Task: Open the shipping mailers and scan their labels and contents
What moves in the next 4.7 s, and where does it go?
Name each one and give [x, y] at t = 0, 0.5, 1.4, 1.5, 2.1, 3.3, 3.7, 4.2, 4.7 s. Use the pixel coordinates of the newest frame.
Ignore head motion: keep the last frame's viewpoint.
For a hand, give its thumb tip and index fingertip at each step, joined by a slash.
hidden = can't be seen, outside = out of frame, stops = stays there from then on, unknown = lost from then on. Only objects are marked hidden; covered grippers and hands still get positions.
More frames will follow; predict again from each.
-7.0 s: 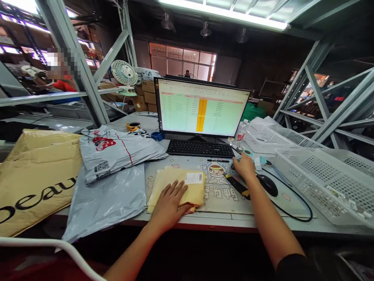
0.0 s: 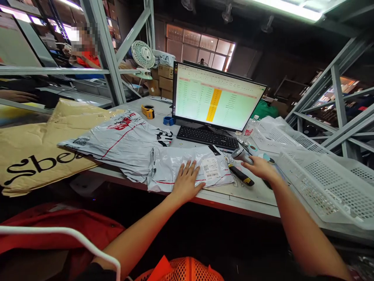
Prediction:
gray handheld barcode scanner: [244, 156] [247, 158] [250, 167] stops
gray mailer with black lettering: [189, 169] [190, 169] [190, 169] [190, 169] [191, 171] [212, 166] [183, 163] [181, 164] [175, 165]
black and yellow utility knife: [241, 175] [241, 175] hidden hidden [235, 171] [181, 185] [238, 166] [242, 180] [242, 180]
left hand: [203, 182]/[200, 167] [190, 179]/[190, 166] [189, 179]/[190, 166] [189, 179]/[190, 166] [180, 199]/[193, 175] [180, 158]/[180, 159] [159, 151]/[159, 147] [177, 162]/[175, 162] [165, 149]/[165, 147]
right hand: [242, 163]/[246, 165] [244, 154]/[250, 155] [221, 145]/[223, 138] [221, 142]/[223, 136] [238, 175]/[237, 167] [187, 190]/[182, 184] [240, 169]/[240, 164] [210, 173]/[208, 166] [165, 175]/[168, 176]

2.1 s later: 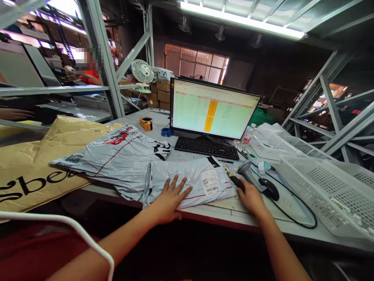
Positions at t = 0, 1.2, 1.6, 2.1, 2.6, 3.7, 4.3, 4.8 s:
gray mailer with black lettering: [189, 183] [211, 177] [181, 175] [179, 176] [173, 178] [174, 178] [184, 178] [179, 168]
black and yellow utility knife: [236, 181] [178, 201] [239, 176] [244, 190] stops
left hand: [178, 215]/[192, 187] [178, 171]/[178, 172] [157, 163]/[156, 159] [175, 174]/[173, 174] [163, 161]/[163, 159] [166, 183]/[163, 185] [170, 172]/[167, 172] [151, 159]/[145, 157]
right hand: [239, 186]/[238, 177] [185, 206]/[180, 199] [240, 180]/[240, 174] [209, 186]/[207, 178] [162, 189]/[165, 190] [170, 193]/[166, 188] [173, 187]/[171, 193] [197, 219]/[194, 223]

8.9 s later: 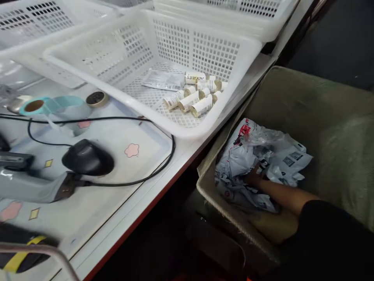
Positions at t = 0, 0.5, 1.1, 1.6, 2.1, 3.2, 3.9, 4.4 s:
gray handheld barcode scanner: [26, 181] [26, 181] [26, 181] [45, 183] hidden [13, 187] [33, 192] [33, 192]
gray mailer with black lettering: [266, 163] [246, 174] stops

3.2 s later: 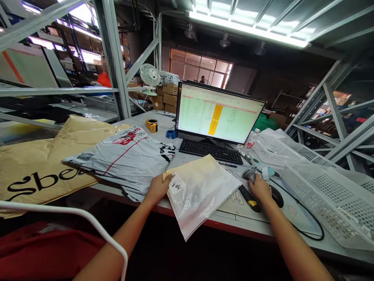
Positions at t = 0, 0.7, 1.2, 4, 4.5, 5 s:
gray mailer with red graphic: [124, 158] [124, 158] [124, 158] [124, 158] [155, 150] [181, 180]
right hand: [251, 181]/[256, 176] [221, 161]/[224, 158] [258, 167]/[257, 162] unknown

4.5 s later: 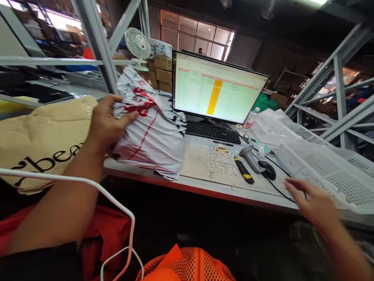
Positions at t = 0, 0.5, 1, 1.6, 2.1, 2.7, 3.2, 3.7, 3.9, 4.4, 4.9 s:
gray handheld barcode scanner: [251, 158] [251, 158] [251, 158] [249, 154] [241, 152] [243, 144] [248, 151] [252, 160] stops
gray mailer with red graphic: [151, 129] [180, 158] [174, 167] [175, 165] [175, 165] [174, 166] [171, 170] [171, 169] [172, 170] [175, 160] [167, 155]
left hand: [142, 110]/[125, 100] [146, 156]/[147, 154] [204, 161]/[201, 148] [218, 184]/[217, 173] [217, 185]/[217, 174] [217, 184]/[219, 174] [181, 212]/[190, 173] [184, 196]/[191, 172] [180, 196]/[191, 172] [164, 163]/[174, 153] [150, 137]/[148, 141]
right hand: [270, 179]/[269, 175] [229, 161]/[224, 161] [199, 173]/[200, 156] [246, 160]/[251, 155] [244, 162]/[245, 161] [242, 152]/[243, 150] [246, 144]/[251, 143] [220, 137]/[227, 133] [218, 136]/[225, 131] [225, 133]/[228, 128] [235, 167]/[238, 159]

